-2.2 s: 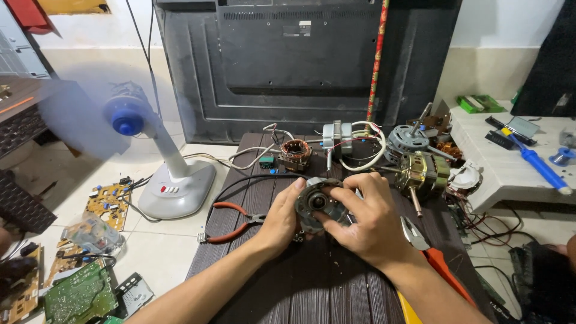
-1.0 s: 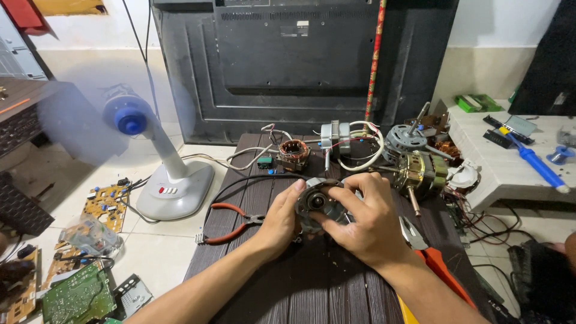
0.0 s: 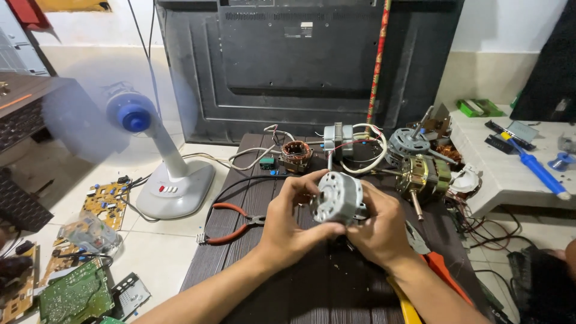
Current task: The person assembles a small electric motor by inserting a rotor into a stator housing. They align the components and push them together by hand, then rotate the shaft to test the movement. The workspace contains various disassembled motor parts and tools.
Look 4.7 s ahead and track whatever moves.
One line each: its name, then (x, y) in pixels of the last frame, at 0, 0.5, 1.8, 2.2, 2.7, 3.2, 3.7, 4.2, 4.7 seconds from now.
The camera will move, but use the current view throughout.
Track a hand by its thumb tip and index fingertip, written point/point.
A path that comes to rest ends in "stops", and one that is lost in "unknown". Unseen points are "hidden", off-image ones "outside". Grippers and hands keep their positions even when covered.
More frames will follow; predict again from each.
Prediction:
round grey motor end cover: (337, 199) (335, 207) (334, 207) (334, 207) (334, 206) (335, 201) (327, 186) (333, 187) (333, 187)
left hand: (342, 230)/(315, 194) (346, 245)/(311, 192) (345, 243)/(308, 189) (344, 244)/(307, 189) (343, 242)/(307, 187) (340, 238)/(315, 193) (312, 197)/(326, 189) (309, 191)/(325, 191) (310, 192)/(326, 193)
right hand: (329, 215)/(336, 192) (340, 212)/(336, 196) (333, 216)/(336, 202) (331, 216)/(335, 195) (334, 214)/(336, 197) (340, 210)/(339, 187) (329, 197)/(342, 178) (328, 198)/(343, 176) (329, 199)/(335, 194)

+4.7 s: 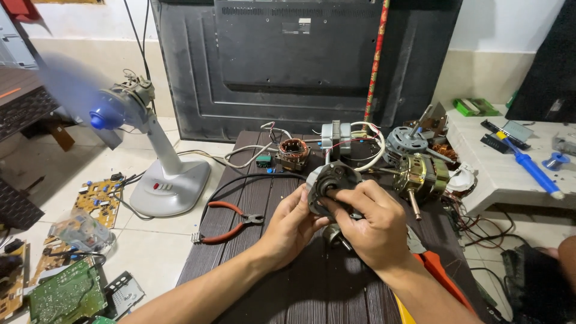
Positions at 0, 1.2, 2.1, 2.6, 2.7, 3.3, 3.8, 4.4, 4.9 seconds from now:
left hand: (308, 192)/(324, 194) (302, 190)/(313, 199) (303, 189)/(315, 197) (308, 191)/(320, 196) (310, 192)/(321, 194) (306, 187)/(324, 185) (307, 189)/(326, 186) stops
right hand: (327, 200)/(333, 195) (328, 200)/(326, 195) (333, 199)/(338, 177) (324, 199)/(341, 180) (325, 198)/(343, 180) (320, 195)/(331, 179) (324, 194)/(332, 181) (319, 200)/(334, 179) (339, 201)/(348, 181)

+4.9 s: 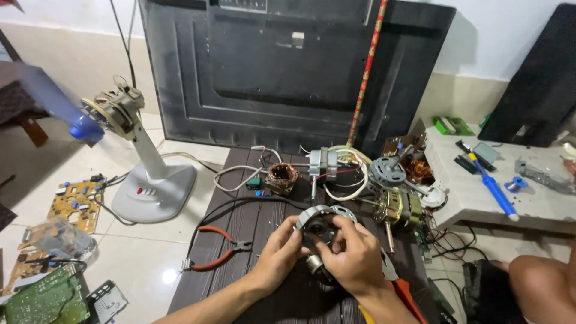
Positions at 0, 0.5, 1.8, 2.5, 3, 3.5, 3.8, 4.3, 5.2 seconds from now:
round grey motor end cover: (316, 224) (316, 222) (300, 213) (283, 217) (262, 198) (248, 193) (245, 192) (247, 190) (251, 192)
small metal bushing: hidden hidden (329, 237) (322, 237) (323, 225) (312, 233) (306, 238) (297, 244) (297, 244)
left hand: (301, 232)/(313, 226) (299, 231)/(315, 220) (279, 213)/(295, 204) (286, 212)/(286, 209) (270, 204)/(265, 197) (255, 199)/(252, 193) (251, 196)/(250, 194) (255, 195)/(251, 187) (259, 195)/(255, 186)
right hand: (321, 238)/(330, 221) (313, 236)/(324, 225) (321, 234)/(323, 226) (318, 245)/(328, 230) (320, 234)/(323, 219) (294, 250)/(296, 240) (293, 256)/(295, 240) (293, 263)/(298, 239) (302, 278)/(312, 237)

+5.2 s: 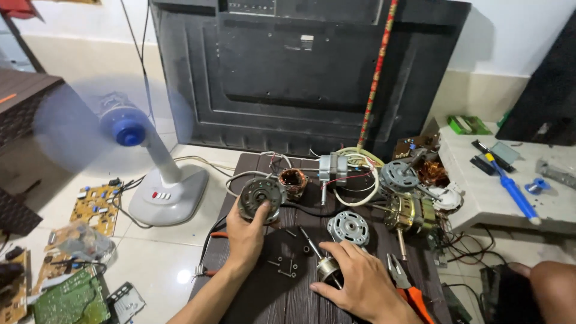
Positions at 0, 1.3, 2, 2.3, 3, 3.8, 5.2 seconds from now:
round grey motor end cover: (260, 199) (262, 199) (264, 198) (263, 197) (256, 202) (275, 214) (279, 229)
grey motor end cover with pivot pin: (348, 229) (348, 229) (348, 229) (348, 229) (348, 229) (347, 230) (372, 235)
left hand: (268, 202)/(264, 193) (266, 200)/(266, 198) (271, 202)/(268, 201) (269, 204)/(265, 198) (267, 202)/(262, 196) (278, 213)/(272, 202) (305, 228)/(297, 202)
right hand: (312, 285)/(321, 243) (318, 275)/(322, 246) (319, 275)/(321, 249) (319, 275)/(322, 250) (317, 283)/(323, 249) (336, 245)/(352, 221) (399, 232)/(359, 215)

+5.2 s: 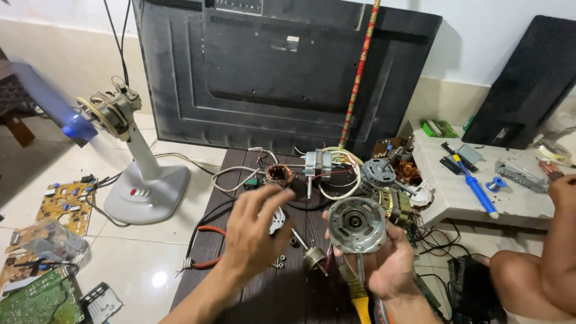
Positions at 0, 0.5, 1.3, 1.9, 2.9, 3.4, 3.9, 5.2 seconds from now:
grey motor end cover with pivot pin: (356, 224) (357, 237) (345, 252) (305, 266) (304, 270) (294, 275) (288, 269) (267, 298)
small red-handled screwdriver: (339, 243) (339, 243) (339, 243) (339, 243) (339, 243) (339, 243) (339, 243) (328, 251)
left hand: (296, 217)/(289, 192) (364, 272)/(346, 226) (357, 283)/(320, 227) (279, 278)/(293, 256) (279, 275)/(306, 264) (269, 276)/(300, 266) (270, 274)/(280, 247) (249, 280)/(254, 266)
right hand: (381, 220)/(345, 206) (392, 238)/(345, 224) (377, 248)/(341, 240) (305, 296)/(323, 265) (316, 295)/(327, 270) (367, 311)/(392, 309) (387, 314)/(397, 312) (338, 250)/(341, 239)

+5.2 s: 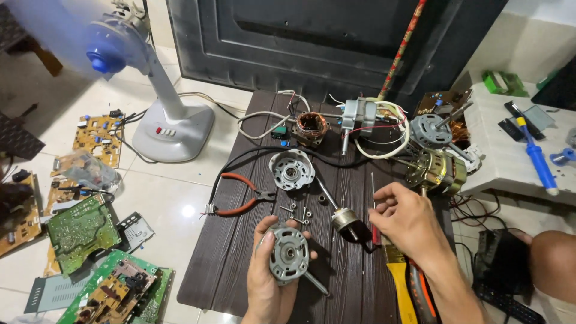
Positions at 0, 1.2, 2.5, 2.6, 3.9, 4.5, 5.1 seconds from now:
grey motor end cover with pivot pin: (287, 255) (284, 254) (283, 258) (283, 257) (306, 246) (371, 237) (368, 244)
small red-handled screwdriver: (375, 227) (332, 272) hidden hidden (346, 252) hidden hidden
left hand: (270, 235)/(276, 221) (281, 249)/(273, 223) (282, 256)/(272, 242) (281, 254)/(272, 241) (238, 246)/(273, 205) (318, 227)/(321, 207) (335, 234)/(333, 208)
right hand: (370, 214)/(374, 202) (323, 282)/(313, 261) (313, 280)/(301, 257) (314, 279)/(301, 257) (305, 278)/(305, 230) (374, 259)/(369, 259) (374, 269)/(359, 251)

